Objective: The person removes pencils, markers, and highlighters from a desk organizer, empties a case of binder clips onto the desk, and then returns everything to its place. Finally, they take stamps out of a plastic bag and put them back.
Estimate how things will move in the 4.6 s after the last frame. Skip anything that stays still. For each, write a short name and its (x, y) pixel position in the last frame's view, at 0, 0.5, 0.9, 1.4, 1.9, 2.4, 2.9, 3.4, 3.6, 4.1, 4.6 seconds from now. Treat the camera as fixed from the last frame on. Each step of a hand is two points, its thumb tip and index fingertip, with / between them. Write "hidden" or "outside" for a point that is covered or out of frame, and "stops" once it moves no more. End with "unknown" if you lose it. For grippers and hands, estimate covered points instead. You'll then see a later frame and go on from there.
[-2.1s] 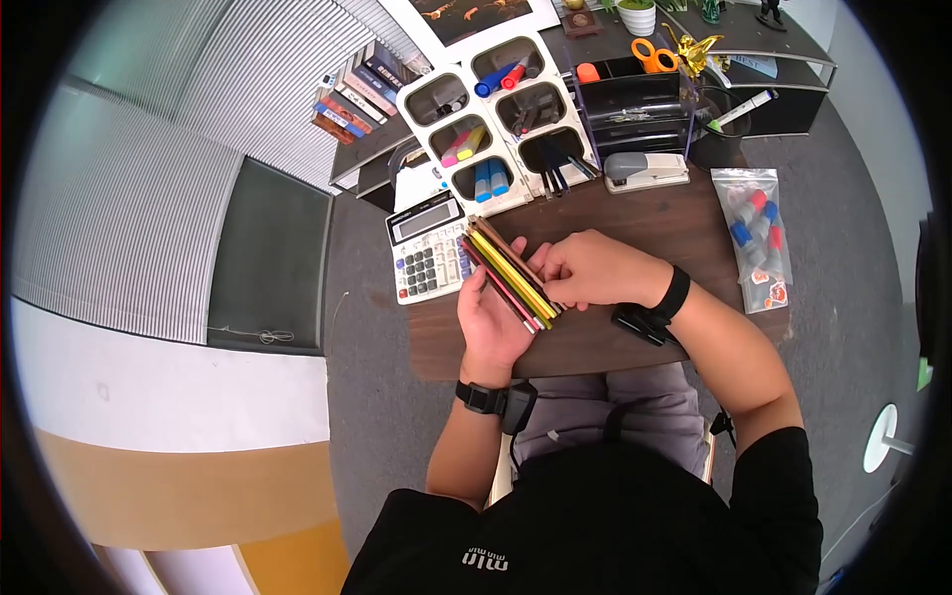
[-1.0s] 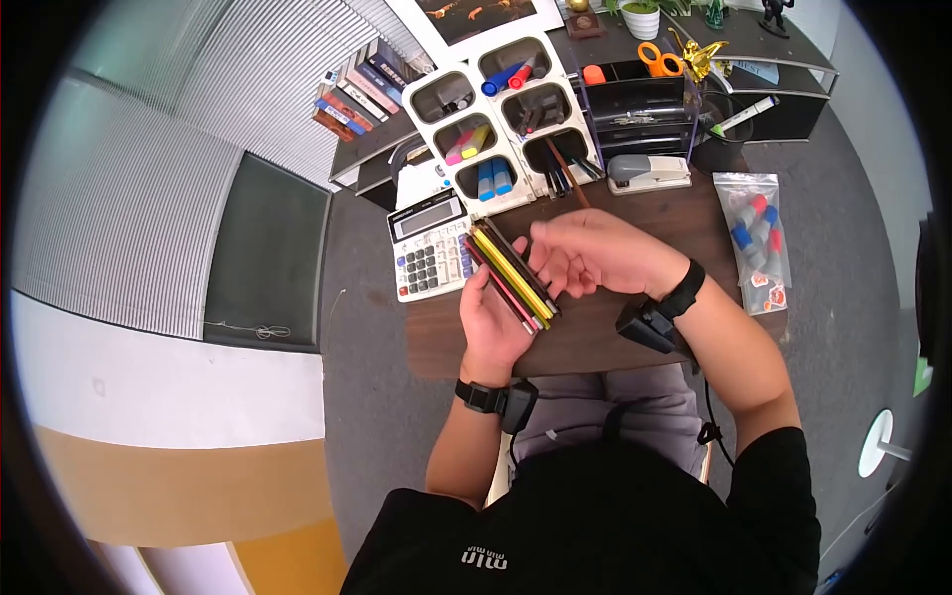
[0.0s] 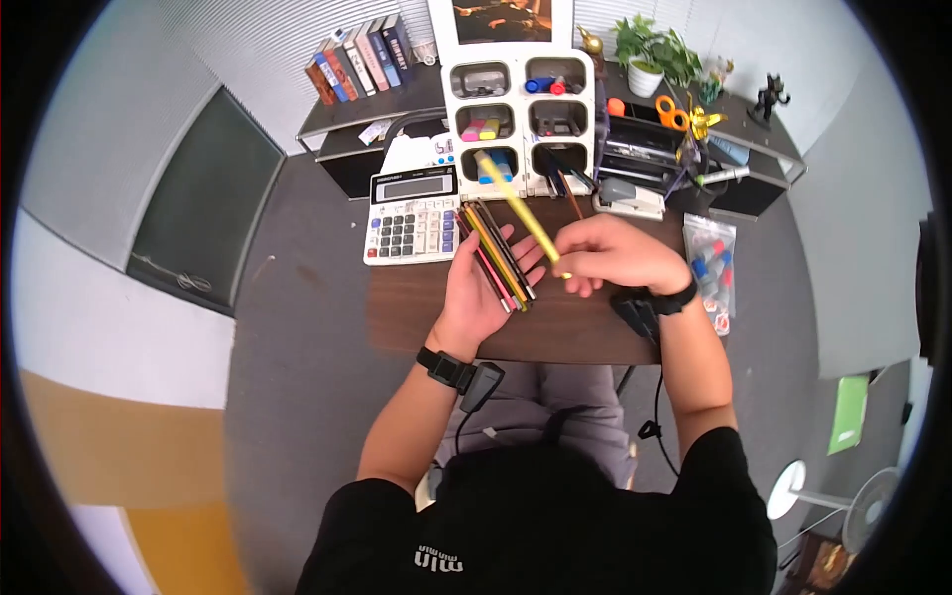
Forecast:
reddish-brown pencil: (573, 201) (573, 201) (576, 221) (617, 199) (585, 207) (579, 175) (572, 168) (557, 174) hidden hidden hidden
yellow pencil: (521, 211) (574, 173) (522, 168) (522, 168) (522, 168) (522, 168) (522, 168) (522, 168) (522, 168) (516, 169) (535, 170)
left hand: (472, 231)/(512, 227) (483, 237)/(512, 231) (488, 240)/(514, 235) stops
right hand: (564, 268)/(562, 277) (607, 196)/(624, 201) (582, 248)/(605, 250) (646, 247)/(651, 246) (609, 252)/(616, 250) (604, 207)/(610, 197) (586, 196)/(590, 181) (568, 209)/(569, 199) (562, 195)/(564, 184) (522, 198)/(515, 177) (544, 196)/(543, 174)

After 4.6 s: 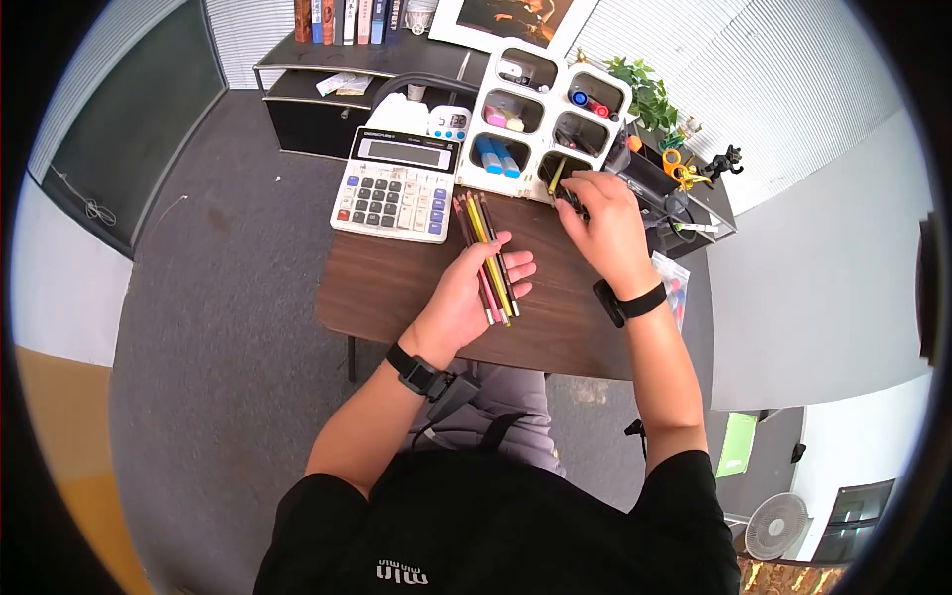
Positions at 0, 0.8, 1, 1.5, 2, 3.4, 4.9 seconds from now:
dark gray pencil: hidden hidden hidden hidden hidden (521, 238) (506, 253)
right hand: (561, 205)/(566, 184) (548, 210)/(564, 170) (576, 223)/(594, 188) (532, 220)/(535, 188) (536, 224)/(537, 189) (554, 296)/(550, 278) (525, 325)/(526, 306)

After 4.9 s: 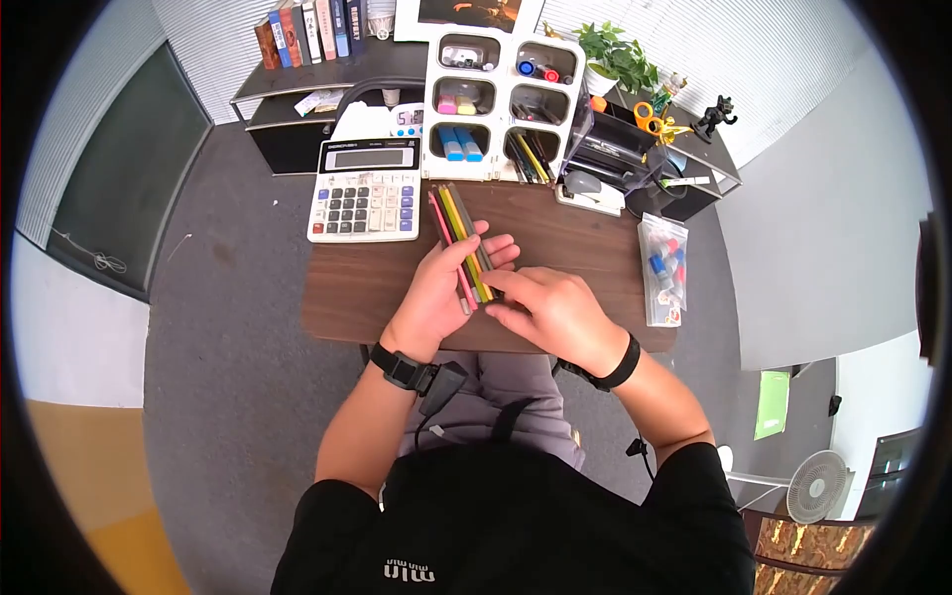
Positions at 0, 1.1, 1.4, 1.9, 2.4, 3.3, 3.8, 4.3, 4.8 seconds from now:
dark gray pencil: (473, 238) (535, 156) hidden hidden hidden hidden hidden hidden hidden
dark gray pencil: hidden (474, 237) (472, 237) (548, 163) hidden hidden hidden hidden hidden
orange-yellow pencil: hidden hidden (468, 236) (470, 240) (470, 237) (537, 156) (524, 156) stops
light orange pencil: hidden hidden hidden hidden hidden (473, 238) (473, 235) (559, 174) (540, 155)
right hand: (500, 309)/(498, 288) (543, 183)/(548, 169) (497, 305)/(491, 279) (581, 215)/(580, 195) (510, 279)/(504, 257) (553, 194)/(555, 183) (503, 307)/(496, 287) (581, 226)/(579, 210) (537, 248)/(531, 228)

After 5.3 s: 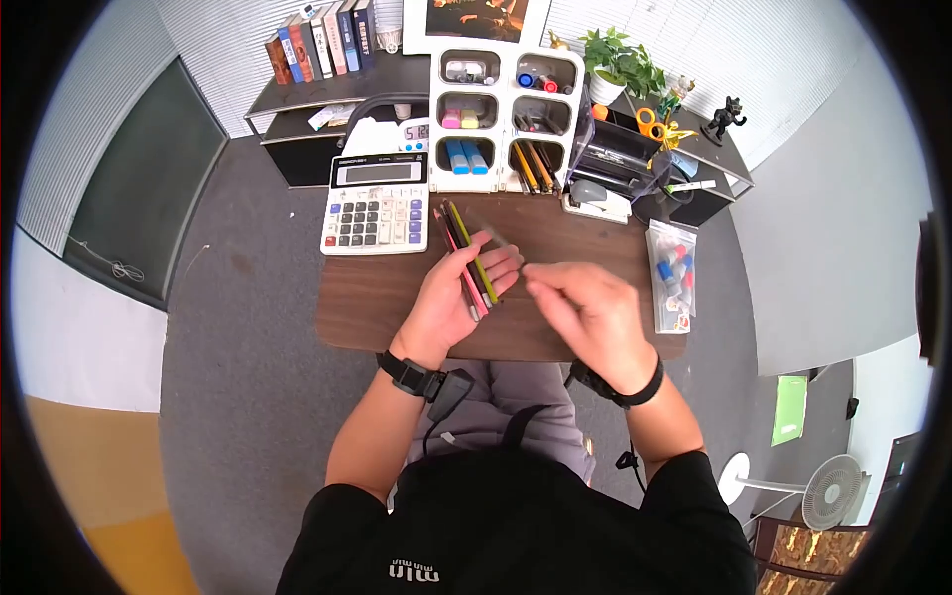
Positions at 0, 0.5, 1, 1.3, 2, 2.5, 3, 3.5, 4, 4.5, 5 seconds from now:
black pencil: (495, 235) (532, 165) hidden hidden hidden hidden hidden hidden hidden hidden hidden
yellow-green pencil: (473, 253) (473, 253) (473, 249) (477, 250) (539, 166) hidden hidden hidden hidden hidden hidden
black pencil: hidden hidden hidden hidden (476, 257) (478, 249) (556, 180) hidden hidden hidden hidden
blue pencil: hidden hidden hidden hidden (472, 260) (475, 252) (476, 254) (475, 255) (480, 242) (541, 199) (566, 178)
right hand: (538, 290)/(535, 273) (541, 205)/(541, 188) (506, 310)/(499, 293) (507, 308)/(502, 293) (560, 198)/(559, 186) (504, 314)/(497, 296) (575, 220)/(576, 203) (551, 244)/(548, 221) (503, 305)/(493, 287) (576, 263)/(570, 246) (564, 234)/(562, 213)

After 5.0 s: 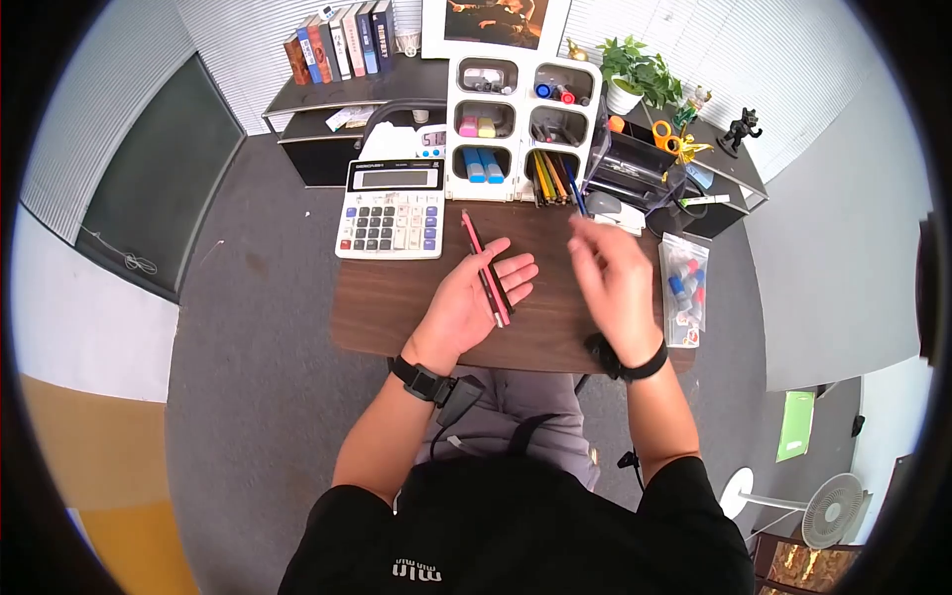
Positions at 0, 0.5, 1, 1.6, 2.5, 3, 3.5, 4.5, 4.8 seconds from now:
bunch of colored pencils: (485, 268) (485, 274) (486, 270) (490, 266) (460, 267) (462, 267) (463, 265) (464, 260) hidden
black pencil: (494, 274) (492, 258) (541, 189) (526, 204) (524, 213) (529, 219) (524, 214) (536, 178) hidden
pink pencil: (486, 268) (485, 271) (488, 267) (493, 263) (463, 263) (466, 264) (468, 262) (476, 255) (497, 244)
left hand: (485, 251)/(510, 242) (492, 256)/(514, 244) (487, 250)/(511, 242) (491, 248)/(513, 242) (454, 238)/(464, 259) (456, 238)/(468, 259) (456, 236)/(471, 256) (458, 239)/(480, 232) (461, 240)/(488, 231)
right hand: (577, 246)/(577, 226) (522, 320)/(518, 302) (568, 223)/(567, 206) (582, 259)/(587, 252) (511, 290)/(509, 269) (543, 236)/(544, 229) (515, 289)/(514, 269) (496, 323)/(495, 306) (497, 299)/(489, 284)

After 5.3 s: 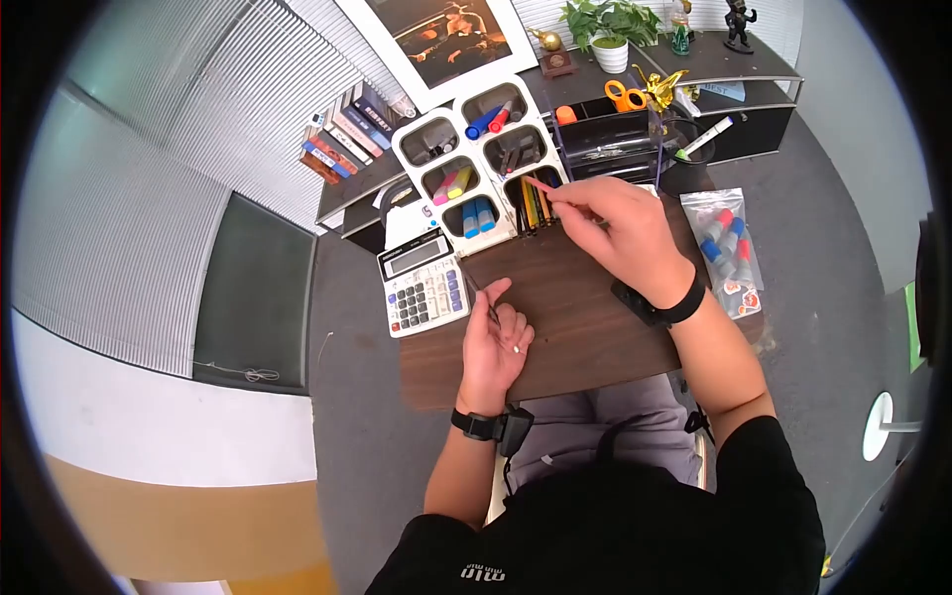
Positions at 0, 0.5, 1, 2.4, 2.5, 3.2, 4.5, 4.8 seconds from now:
pink pencil: (549, 190) (535, 195) stops
dark brown pencil: (491, 311) (506, 291) (513, 215) hidden hidden hidden hidden hidden
bunch of brown pens: (516, 156) (516, 156) (516, 156) (516, 156) (516, 156) (520, 154) (585, 219) (573, 223)
left hand: (476, 295)/(504, 281) (507, 317)/(504, 278) (514, 221)/(512, 198) (533, 214)/(528, 189) (524, 198)/(518, 174) (513, 168)/(513, 155) (559, 250)/(575, 249) (561, 266)/(576, 273)
right hand: (559, 214)/(556, 200) (552, 227)/(546, 211) (574, 199)/(571, 195) (567, 202)/(567, 188) (567, 202)/(568, 188) (564, 205)/(565, 196) (552, 230)/(548, 227) (548, 235)/(541, 230)

